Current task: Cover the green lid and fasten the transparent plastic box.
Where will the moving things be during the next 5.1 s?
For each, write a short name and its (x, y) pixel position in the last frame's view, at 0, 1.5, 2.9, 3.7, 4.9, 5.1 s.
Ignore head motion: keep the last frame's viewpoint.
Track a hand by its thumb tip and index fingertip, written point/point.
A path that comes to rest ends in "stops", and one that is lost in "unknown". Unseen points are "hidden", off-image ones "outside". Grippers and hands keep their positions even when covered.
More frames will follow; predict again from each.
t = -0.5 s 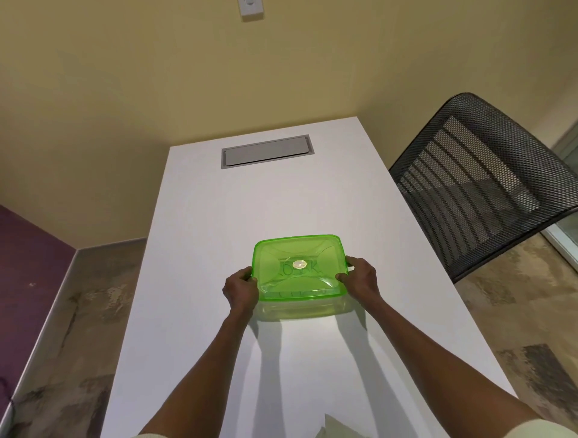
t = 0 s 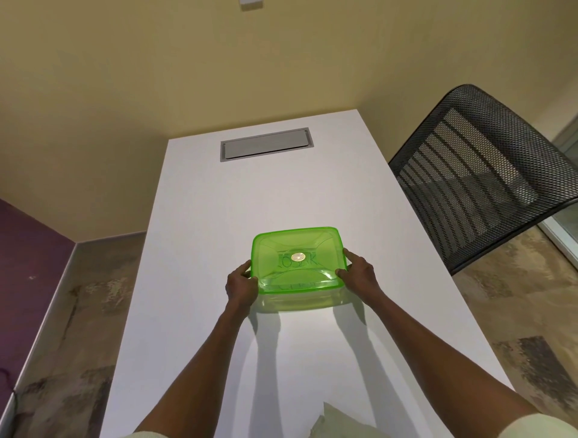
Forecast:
left hand: (255, 282)/(251, 262) (289, 256)/(268, 235) (340, 274)/(312, 234) (251, 238)/(260, 249) (252, 243)/(259, 257) (253, 242)/(261, 253)
right hand: (338, 272)/(346, 250) (338, 259)/(350, 265) (329, 231)/(336, 235) (264, 228)/(275, 233) (258, 239)/(271, 233) (258, 238)/(269, 237)

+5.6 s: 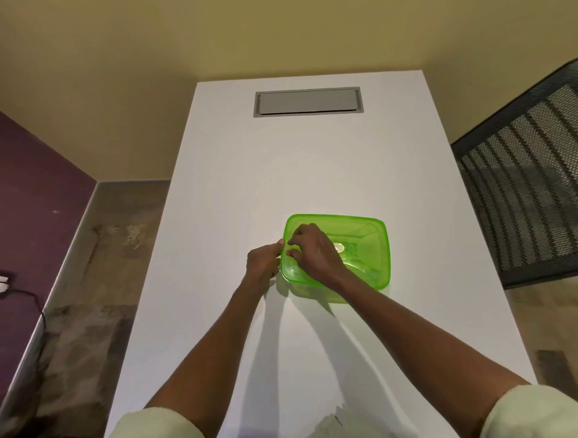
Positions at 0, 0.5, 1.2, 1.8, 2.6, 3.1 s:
left hand: (285, 242)/(285, 250) (286, 274)/(282, 268) (325, 267)/(318, 238) (344, 278)/(337, 245) (332, 249)/(307, 222) (328, 248)/(311, 221)
right hand: (288, 251)/(291, 247) (297, 288)/(291, 285) (380, 271)/(386, 259) (374, 273)/(387, 281) (346, 245)/(366, 221) (347, 246)/(363, 220)

